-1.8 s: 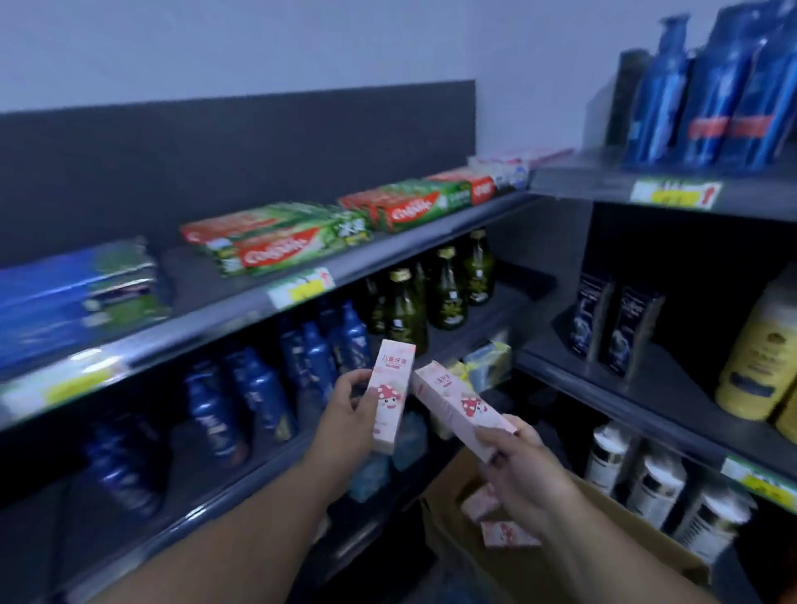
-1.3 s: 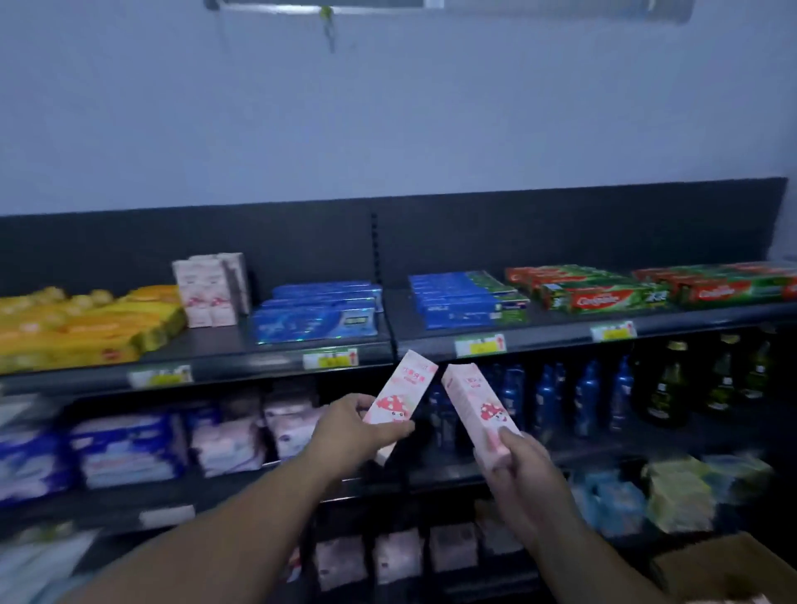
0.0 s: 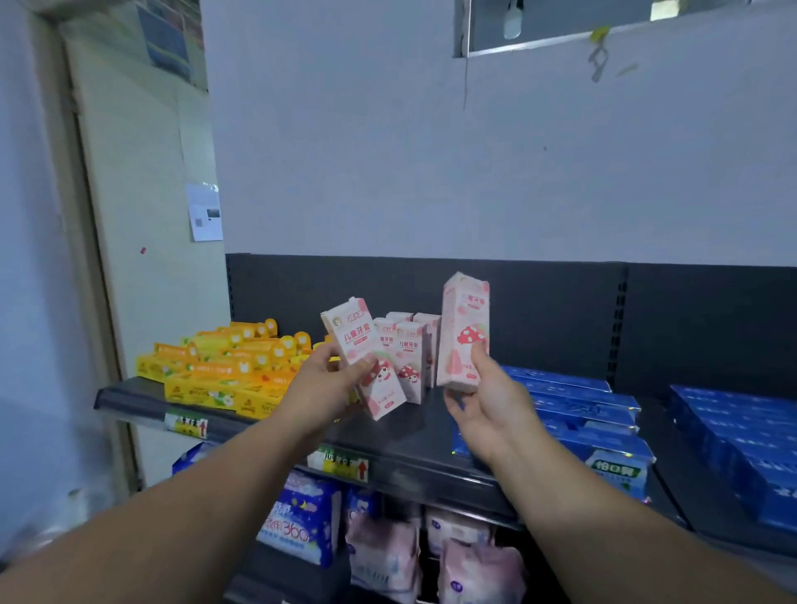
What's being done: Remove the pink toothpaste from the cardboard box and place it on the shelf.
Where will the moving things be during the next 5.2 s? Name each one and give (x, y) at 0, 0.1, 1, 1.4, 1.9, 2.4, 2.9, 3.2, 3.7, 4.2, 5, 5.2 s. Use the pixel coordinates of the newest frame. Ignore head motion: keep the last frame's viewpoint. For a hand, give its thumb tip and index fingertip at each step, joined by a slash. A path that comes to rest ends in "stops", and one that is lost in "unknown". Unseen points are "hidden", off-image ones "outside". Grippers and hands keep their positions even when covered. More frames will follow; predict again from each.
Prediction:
pink toothpaste box: (365, 357) (360, 349) (382, 373) (379, 369) (370, 365) stops
pink toothpaste box: (463, 333) (458, 332) (416, 378) (405, 374) stops
left hand: (375, 357)/(367, 353) (367, 349)/(359, 341) (369, 363)/(374, 342) (364, 357)/(370, 327) (369, 343)/(364, 304) (594, 511)/(593, 443) unknown
right hand: (465, 341)/(451, 342) (453, 333)/(439, 333) (421, 386)/(425, 356) (411, 384)/(415, 344) (403, 374)/(426, 346) (634, 541)/(692, 509) unknown

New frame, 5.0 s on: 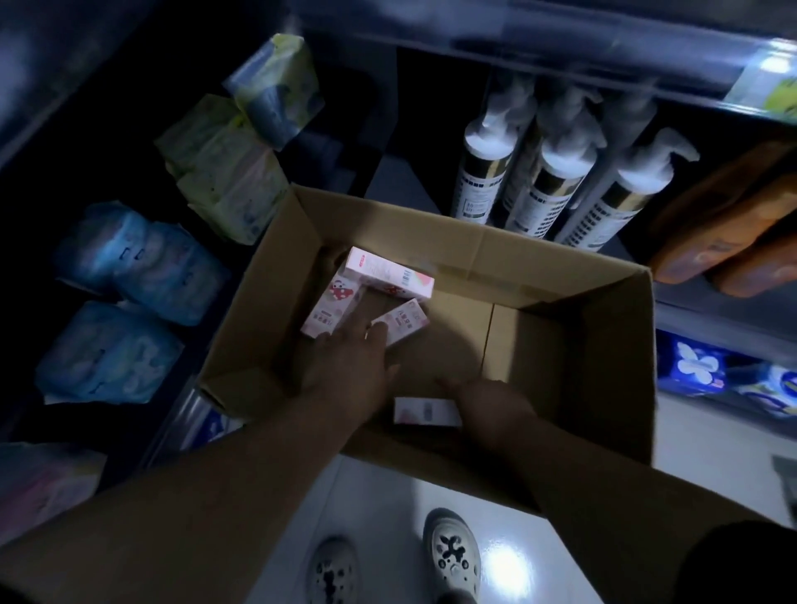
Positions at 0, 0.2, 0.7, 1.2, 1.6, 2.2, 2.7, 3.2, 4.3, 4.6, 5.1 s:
pink toothpaste box: (397, 324) (398, 324) (399, 318) (375, 288) outside hidden hidden hidden hidden hidden hidden
pink toothpaste box: (428, 412) (445, 377) (462, 346) (444, 311) hidden hidden hidden hidden hidden hidden hidden
left hand: (401, 355)/(387, 317) (405, 359)/(395, 318) (432, 326)/(418, 309) (351, 309)/(358, 212) unknown
right hand: (446, 415)/(435, 374) (462, 393)/(449, 352) (469, 371)/(473, 322) (448, 347)/(465, 273) unknown

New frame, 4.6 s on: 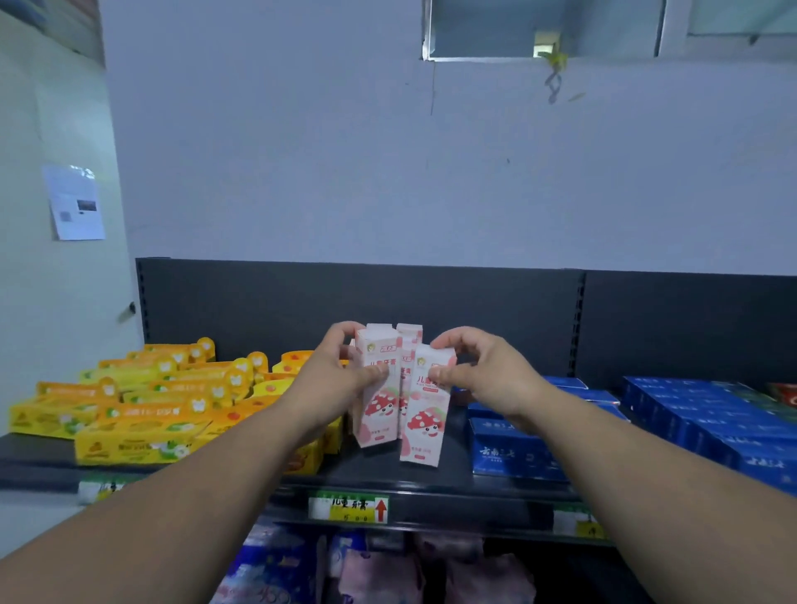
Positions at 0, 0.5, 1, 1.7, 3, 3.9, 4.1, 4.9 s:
pink toothpaste box: (379, 386) (360, 400) stops
pink toothpaste box: (427, 405) (408, 412) (394, 406) (392, 399) stops
left hand: (384, 365)/(373, 334) (358, 380)/(361, 351) (356, 376)/(356, 338) (575, 479)/(556, 398) unknown
right hand: (434, 375)/(434, 352) (409, 384)/(406, 361) (390, 385)/(395, 360) (604, 489)/(656, 444) unknown

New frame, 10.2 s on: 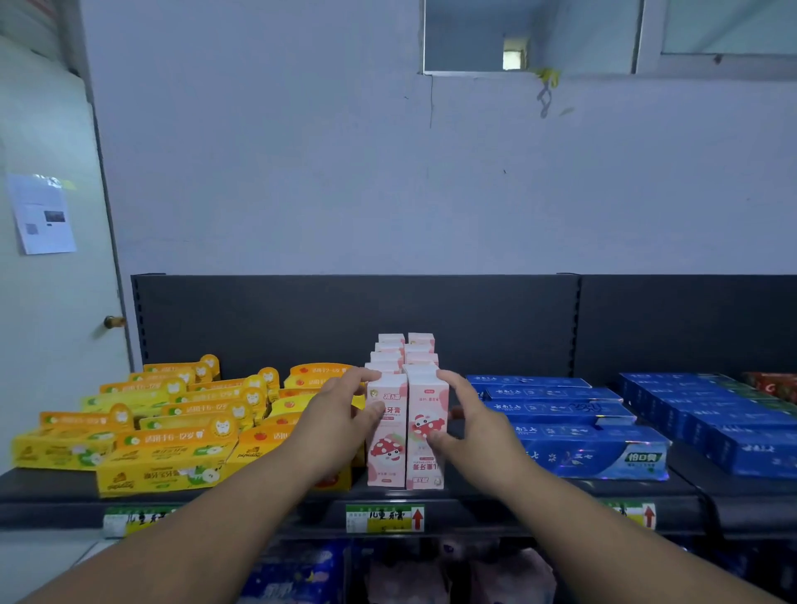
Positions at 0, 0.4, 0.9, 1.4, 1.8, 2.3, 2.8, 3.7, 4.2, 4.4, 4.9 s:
left hand: (381, 397)/(381, 368) (385, 397)/(383, 371) (377, 398)/(379, 373) (378, 416)/(378, 374) (384, 413)/(377, 372) (380, 356)/(384, 343) (384, 369)/(388, 361) (396, 365)/(400, 363) (401, 415)/(402, 370) (403, 413)/(400, 368) (409, 390)/(405, 352)
right hand: (426, 431)/(434, 367) (435, 422)/(437, 386) (427, 444)/(439, 395) (429, 441)/(436, 387) (420, 441)/(434, 390) (441, 364)/(433, 350) (432, 379)/(419, 366) (431, 399)/(418, 369) (434, 429)/(418, 375) (436, 430)/(418, 377) (433, 405)/(422, 362)

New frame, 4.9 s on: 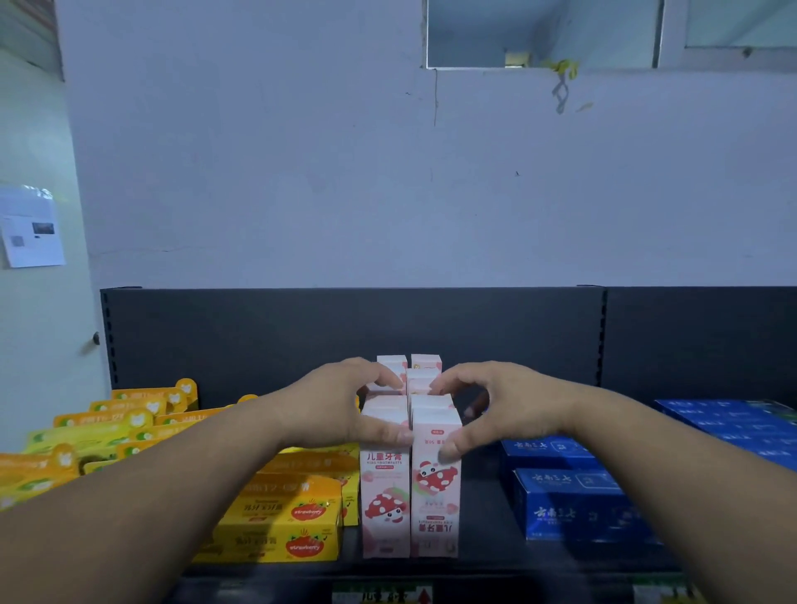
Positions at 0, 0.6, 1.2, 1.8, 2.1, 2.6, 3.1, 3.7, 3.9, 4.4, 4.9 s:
left hand: (412, 434)/(408, 382) (386, 389)/(393, 382) (382, 389)/(393, 387) (388, 462)/(412, 389) (393, 462)/(413, 392) (425, 379)/(406, 362) (387, 376)/(384, 362) (382, 382)/(387, 378) (387, 374)/(392, 378) (400, 375)/(402, 369) (381, 358)/(382, 346)
right hand: (443, 454)/(428, 395) (438, 387)/(427, 376) (442, 391)/(424, 378) (460, 469)/(403, 385) (462, 471)/(405, 375) (448, 416)/(414, 367) (432, 376)/(424, 362) (436, 378)/(423, 368) (428, 375)/(419, 369) (421, 379)/(419, 368) (429, 357)/(425, 344)

